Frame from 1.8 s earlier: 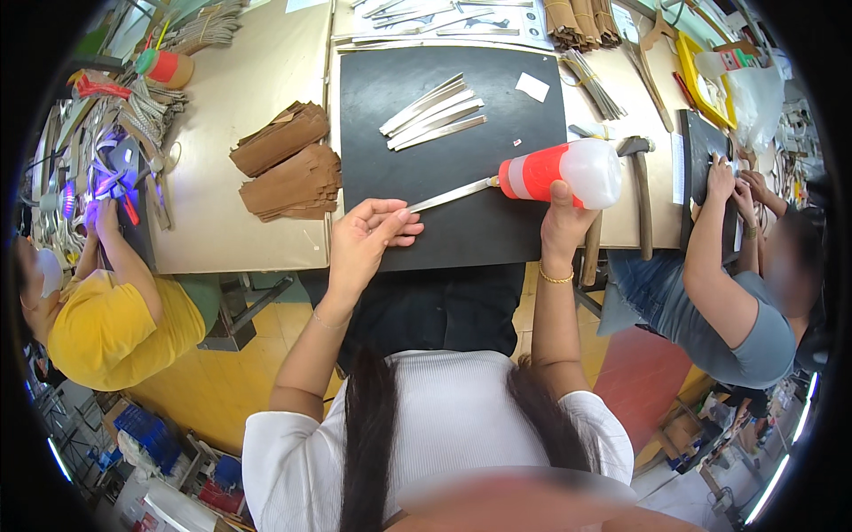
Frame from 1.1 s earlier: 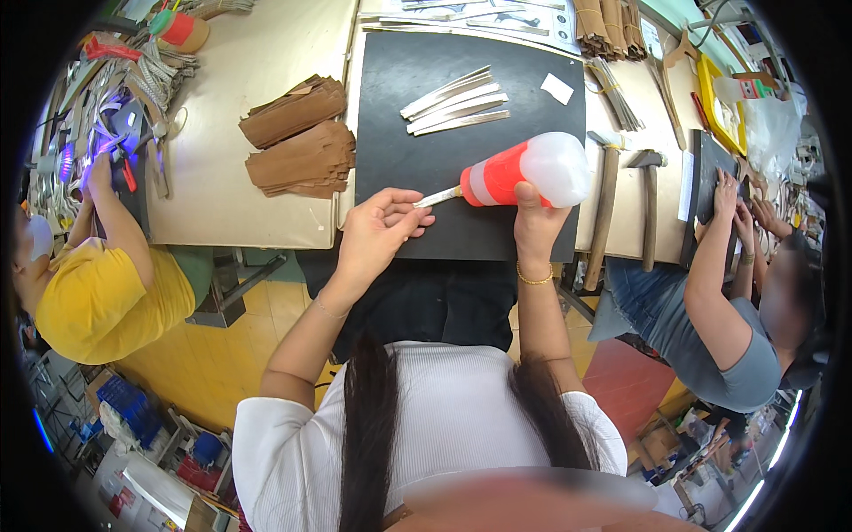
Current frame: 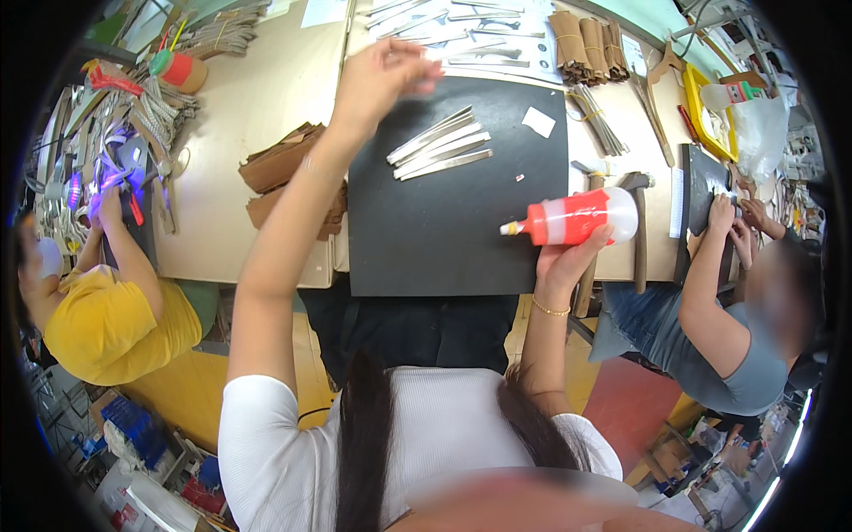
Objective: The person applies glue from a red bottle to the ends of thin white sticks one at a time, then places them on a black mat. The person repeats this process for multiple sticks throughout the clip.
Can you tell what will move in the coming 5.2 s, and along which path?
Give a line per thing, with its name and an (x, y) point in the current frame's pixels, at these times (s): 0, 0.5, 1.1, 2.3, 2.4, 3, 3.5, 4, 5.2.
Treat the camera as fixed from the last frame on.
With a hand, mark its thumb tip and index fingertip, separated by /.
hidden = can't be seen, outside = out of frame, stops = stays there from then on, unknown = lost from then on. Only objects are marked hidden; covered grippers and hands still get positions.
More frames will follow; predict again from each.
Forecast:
red and white glue bottle: (580, 218) (565, 217) (568, 210) (564, 227) (562, 226) (522, 224) (478, 223) (589, 216) (579, 222)
thin white stick: (429, 132) (429, 132) (433, 129) (457, 240) (457, 241) (444, 245) (415, 254) (444, 181) hidden
thin white stick: hidden hidden hidden (418, 124) (418, 124) (418, 124) (418, 124) (418, 124) (419, 84)
left hand: (428, 60)/(421, 51) (454, 35)/(445, 21) (403, 148)/(393, 140) (413, 248)/(415, 241) (413, 248)/(415, 241) (415, 254)/(416, 244) (417, 258)/(408, 239) (412, 191)/(409, 181) (402, 116)/(389, 90)
right hand: (612, 228)/(592, 195) (591, 230)/(577, 194) (595, 222)/(583, 188) (569, 239)/(587, 207) (567, 236)/(585, 205) (514, 233)/(540, 203) (475, 242)/(493, 202) (622, 229)/(601, 192) (609, 235)/(589, 200)

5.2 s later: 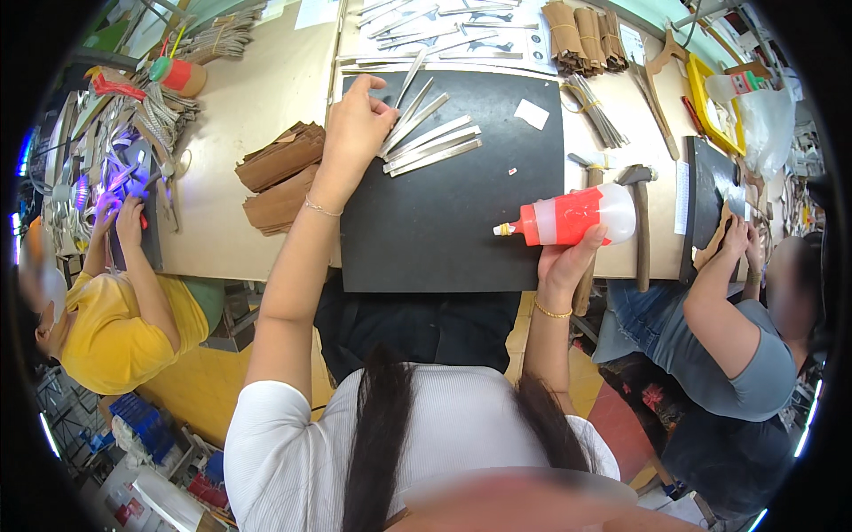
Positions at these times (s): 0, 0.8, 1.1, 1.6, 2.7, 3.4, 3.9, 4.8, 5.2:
red and white glue bottle: (576, 217) (566, 221) (565, 223) (573, 220) (564, 216) (540, 214) (483, 215) (575, 202) (584, 219)
thin white stick: (409, 80) (394, 5) outside outside hidden hidden hidden hidden hidden
thin white stick: (407, 114) (407, 114) (407, 114) (407, 114) (443, 231) (440, 234) (426, 240) (447, 228) (472, 101)
left hand: (394, 112)/(381, 88) (371, 2)/outside outside (388, 57)/(375, 71) (408, 239)/(407, 231) (406, 244)/(406, 237) (411, 250)/(411, 239) (410, 246)/(408, 235) (435, 116)/(430, 103)
right hand: (606, 230)/(588, 194) (590, 234)/(581, 198) (587, 237)/(580, 199) (600, 234)/(584, 196) (571, 228)/(589, 193) (532, 221)/(561, 194) (471, 226)/(498, 192) (607, 214)/(592, 176) (611, 231)/(601, 199)

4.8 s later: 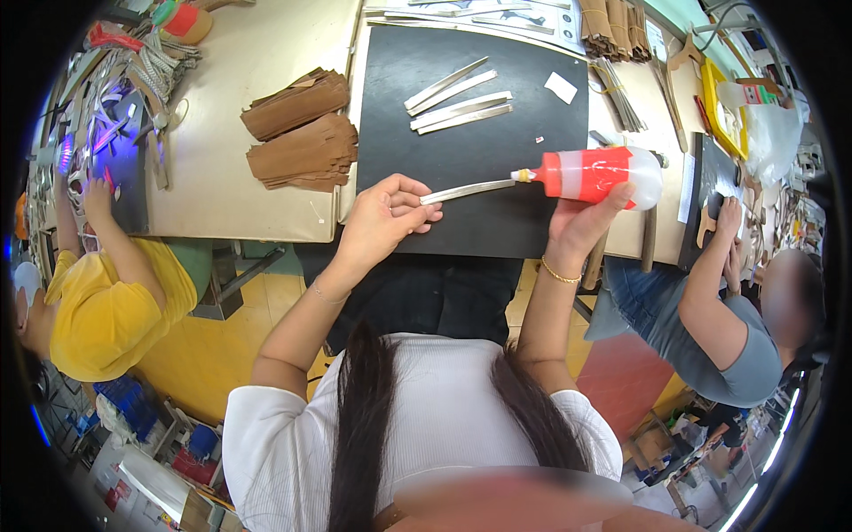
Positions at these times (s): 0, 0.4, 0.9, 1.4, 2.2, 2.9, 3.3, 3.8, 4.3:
red and white glue bottle: (599, 177) (602, 195) (592, 195) (596, 195) (604, 194) (593, 187) (585, 180) (545, 175) (510, 176)
thin white stick: (467, 190) (507, 65) (527, 26) (527, 26) (527, 26) hidden hidden hidden hidden
thin white stick: (447, 81) (447, 81) (447, 81) (451, 77) (494, 166) (480, 187) (477, 188) (466, 194) (437, 203)
left hand: (429, 205)/(426, 195) (471, 75)/(463, 62) (506, 11)/outside (417, 97)/(404, 91) (444, 166)/(438, 163) (433, 195)/(432, 193) (434, 198)/(432, 191) (433, 211)/(430, 194) (433, 210)/(429, 191)
right hand: (633, 192)/(615, 154) (630, 209)/(617, 178) (615, 212)/(605, 177) unknown

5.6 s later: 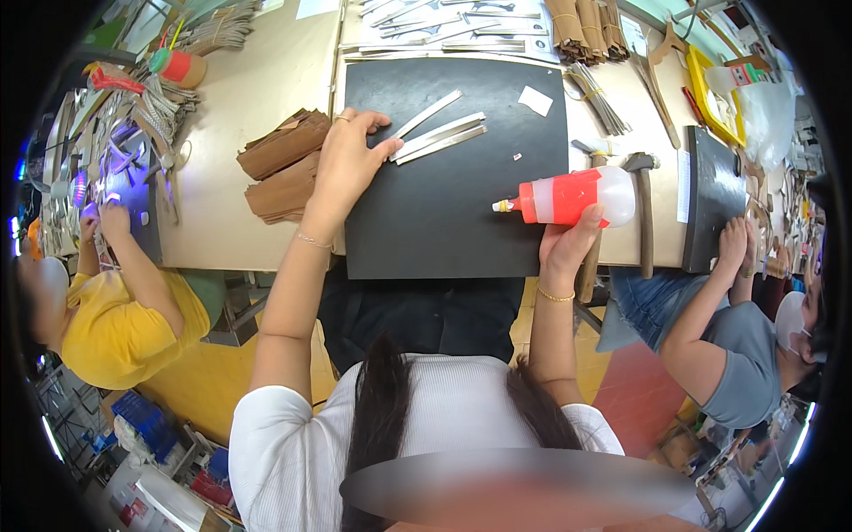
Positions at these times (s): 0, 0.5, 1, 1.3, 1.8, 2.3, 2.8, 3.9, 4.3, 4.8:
red and white glue bottle: (575, 198) (592, 195) (569, 187) (563, 188) (545, 185) (498, 186) (463, 183) (565, 191) (569, 189) (570, 185)
thin white stick: (427, 114) (463, 199) (450, 205) (450, 203) (447, 204) (434, 211) (409, 219) hidden hidden hidden
left hand: (397, 134)/(385, 120) (428, 204)/(424, 199) (416, 217)/(412, 209) (414, 217)/(411, 209) (408, 219)/(409, 210) (411, 223)/(411, 213) (412, 225)/(407, 210) outside (425, 82)/(414, 65) (406, 143)/(400, 133)
right hand: (603, 210)/(589, 177) (622, 208)/(604, 175) (573, 195)/(589, 165) (562, 197)/(588, 167) (537, 193)/(564, 166) (489, 196)/(513, 166) (464, 198)/(481, 161) (591, 201)/(579, 171) (596, 197)/(582, 169) (599, 191)/(588, 163)

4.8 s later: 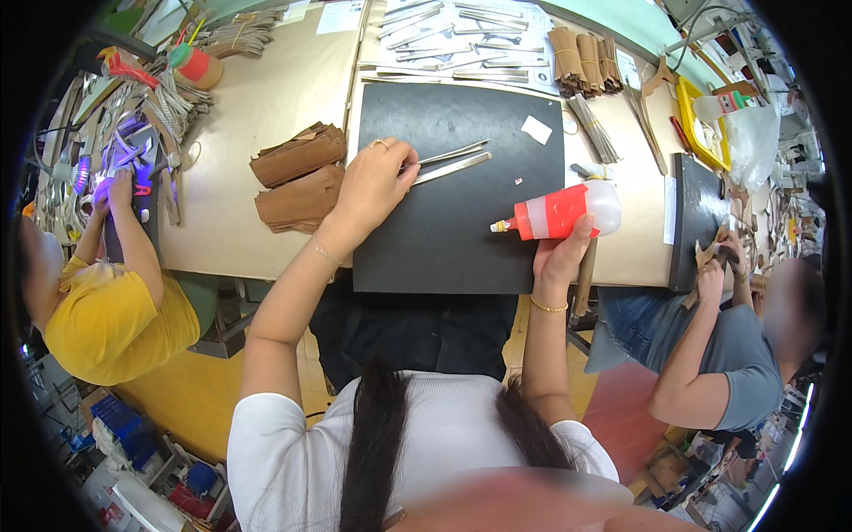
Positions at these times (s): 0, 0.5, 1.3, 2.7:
red and white glue bottle: (566, 213) (567, 212) (575, 213) (546, 235)
thin white stick: (450, 153) (440, 151) (447, 144) (456, 246)
thin white stick: (449, 158) (440, 157) (432, 156) (432, 156)
left hand: (415, 168)/(410, 158) (408, 166)/(402, 158) (410, 151)/(408, 148) (423, 259)/(424, 245)
right hand: (593, 217)/(582, 193) (596, 218)/(583, 193) (607, 219)/(587, 195) (533, 243)/(567, 217)

